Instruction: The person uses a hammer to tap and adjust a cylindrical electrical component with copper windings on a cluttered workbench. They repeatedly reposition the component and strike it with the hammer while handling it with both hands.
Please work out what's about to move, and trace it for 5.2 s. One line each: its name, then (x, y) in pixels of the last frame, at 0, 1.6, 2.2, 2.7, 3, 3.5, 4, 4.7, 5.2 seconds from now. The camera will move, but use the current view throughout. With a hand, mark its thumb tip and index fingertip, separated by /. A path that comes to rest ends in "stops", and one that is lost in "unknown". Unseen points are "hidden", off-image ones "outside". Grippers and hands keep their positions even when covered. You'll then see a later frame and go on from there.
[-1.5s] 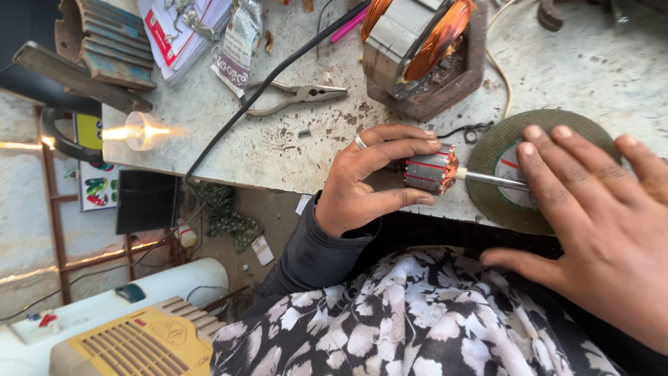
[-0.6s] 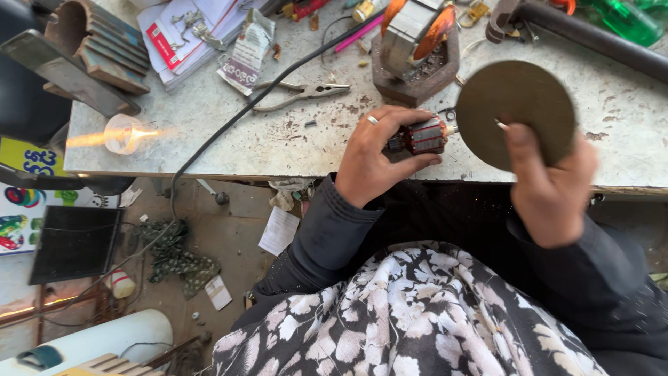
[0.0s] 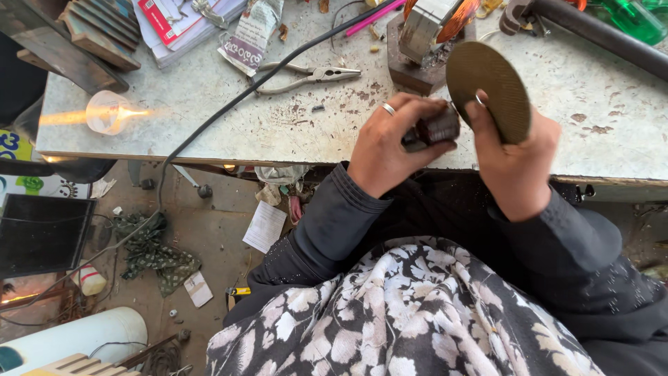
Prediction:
motor rotor with steel shaft: (438, 126) (435, 136) (417, 173) (405, 170) (404, 177) (452, 336) outside (460, 375) (459, 371)
round abrasive cutting disc: (487, 94) (514, 177) (573, 122) (547, 124) (531, 126) (552, 160) stops
left hand: (450, 149)/(438, 104) (441, 159)/(428, 122) (422, 208)/(405, 161) (413, 207)/(395, 155) (408, 212)/(395, 158) (430, 353)/(461, 317) outside/(458, 369) outside/(474, 367) outside/(472, 357)
right hand: (471, 102)/(480, 93) (509, 186)/(520, 176) (570, 143)/(579, 128) unknown

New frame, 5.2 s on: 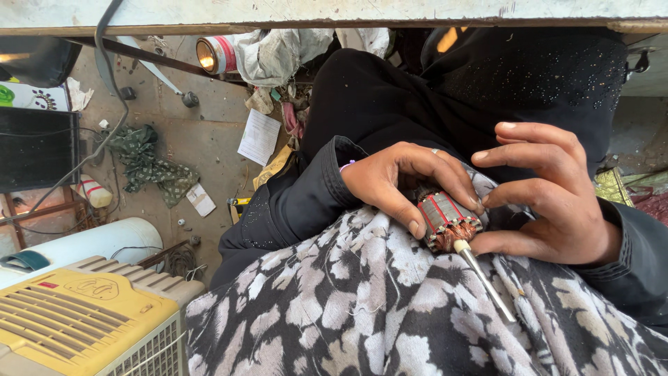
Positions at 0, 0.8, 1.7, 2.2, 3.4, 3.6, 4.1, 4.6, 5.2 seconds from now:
motor rotor with steel shaft: (447, 219) outside outside outside outside outside outside outside outside
left hand: (419, 235)/(460, 205) outside (588, 216)/(619, 193) (593, 220)/(623, 196) (588, 222)/(616, 196) (588, 222)/(616, 197) (588, 223)/(616, 198) (589, 223)/(619, 199) (599, 221)/(631, 198)
right hand: (471, 252)/(490, 200) (657, 208)/outside outside outside outside outside outside outside outside

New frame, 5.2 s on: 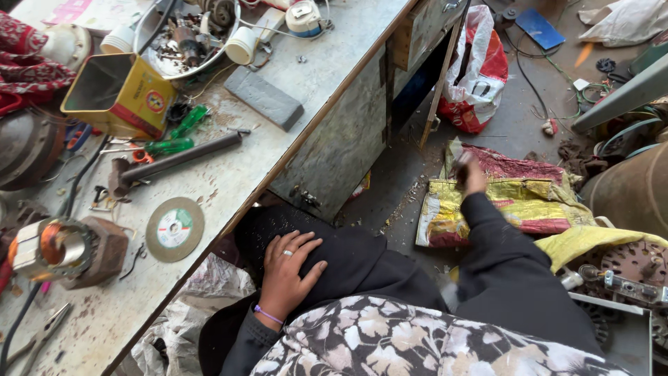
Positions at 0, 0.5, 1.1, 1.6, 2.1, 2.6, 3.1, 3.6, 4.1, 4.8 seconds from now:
motor rotor with steel shaft: (462, 167) (500, 46) hidden hidden hidden hidden hidden hidden hidden hidden
round abrasive cutting disc: (174, 229) (174, 229) (174, 229) (174, 229) (153, 219) (213, 155) (202, 155) stops
claw hammer with dark handle: (172, 162) (172, 162) (172, 162) (172, 162) (172, 162) (176, 145) (164, 143) (136, 165) (141, 150) (168, 109)
motor stator with copper windings: (49, 249) (49, 249) (49, 249) (49, 249) (49, 249) (46, 228) (45, 226) stops
left hand: (323, 264)/(318, 241) (325, 254)/(321, 233) (316, 257)/(310, 237) (198, 293)/(184, 282) outside outside/(7, 213) outside outside outside outside
right hand: (475, 153)/(460, 156) (496, 76)/(523, 56) (379, 200)/(387, 215) (310, 216)/(314, 210) (153, 269)/(124, 261) (199, 154)/(205, 147) (152, 156)/(137, 141) (133, 196)/(116, 174) (162, 193)/(128, 167) (124, 197)/(85, 161)

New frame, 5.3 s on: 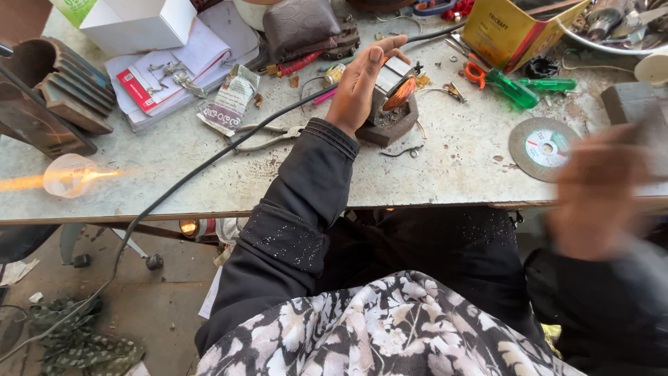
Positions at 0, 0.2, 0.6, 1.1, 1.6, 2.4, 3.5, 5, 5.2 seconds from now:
claw hammer with dark handle: (642, 131) (492, 104) (470, 122) (519, 116) (526, 122) (523, 127) (500, 122) (642, 117) (497, 100)
motor stator with copper windings: (392, 85) (391, 89) (393, 85) (393, 97) (391, 94) (392, 100) (399, 95) stops
left hand: (373, 53)/(402, 40) (371, 48)/(401, 39) (376, 56)/(406, 48) (393, 69)/(404, 53) (401, 92)/(401, 61) (405, 100)/(374, 77) (388, 52)/(422, 70) (370, 55)/(419, 71) (371, 51)/(421, 69)
right hand: (517, 165)/(528, 131) (515, 175)/(520, 136) (494, 185)/(493, 145) (509, 175)/(535, 132) (511, 175)/(537, 132) (510, 182)/(532, 139) (509, 186)/(519, 140) (592, 165)/(602, 160) (519, 166)/(522, 160)

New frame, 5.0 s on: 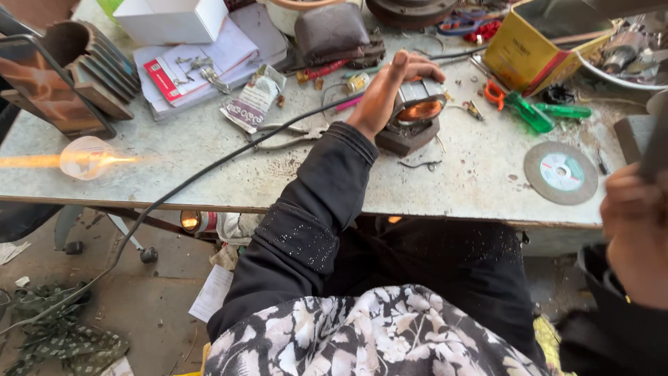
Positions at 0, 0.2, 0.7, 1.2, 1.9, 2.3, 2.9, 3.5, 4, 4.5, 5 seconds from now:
claw hammer with dark handle: (655, 141) (512, 115) (479, 133) (459, 114) (625, 158) (559, 127) (446, 156) (508, 136) (586, 191) (572, 176) (552, 139)
motor stator with copper windings: (417, 101) (418, 101) (411, 100) (422, 114) (413, 100) (413, 97) (418, 98) (420, 92) (427, 97) (423, 88) (422, 86)
left hand: (395, 62)/(438, 81) (397, 58)/(440, 80) (398, 61)/(441, 79) (411, 80)/(447, 88) (394, 59)/(431, 74) (387, 55)/(428, 71) (392, 50)/(436, 69) (420, 70)/(428, 63) (426, 84)/(427, 70) (442, 104)/(433, 60) (436, 125)/(422, 55)
right hand: (603, 185)/(613, 180) (529, 181)/(533, 176) (504, 181)/(508, 164) (466, 169)/(470, 141) (536, 195)/(533, 180) (539, 178)/(562, 134) (483, 204)/(476, 163) (520, 194)/(531, 152) (592, 237)/(611, 201) (575, 219)/(592, 189) (558, 203)/(582, 160)

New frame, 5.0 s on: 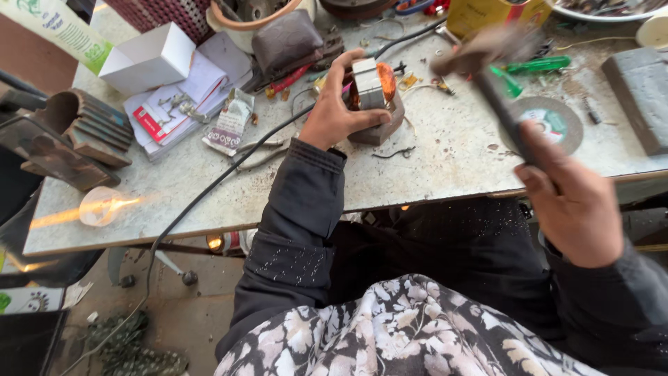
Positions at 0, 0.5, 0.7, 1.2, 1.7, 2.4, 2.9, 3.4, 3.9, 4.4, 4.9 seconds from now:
claw hammer with dark handle: (501, 110) (512, 71) (430, 114) (433, 110) (448, 81) (431, 126) (467, 80) (468, 79) (469, 77) (469, 77) hidden
motor stator with copper windings: (369, 85) (366, 84) (364, 85) (361, 84) (362, 89) (363, 88) (371, 90) (364, 91) (355, 76) (351, 85) (359, 89)
left hand: (390, 120)/(364, 55) (383, 121)/(361, 61) (383, 120)/(360, 60) (382, 117)/(359, 54) (382, 119)/(361, 58) (382, 126)/(363, 61) (352, 71)/(361, 54) (351, 78)/(356, 56) (370, 91)/(356, 45) (350, 85)/(352, 55) (369, 95)/(357, 56)
right hand: (522, 174)/(534, 126) (526, 148)/(538, 99) (477, 157)/(470, 110) (475, 152)/(466, 116) (471, 136)/(467, 101) (474, 166)/(470, 124) (497, 115)/(483, 86) (399, 76)/(396, 58) (375, 72)/(375, 63) (377, 79)/(378, 72) (376, 121)/(367, 94)

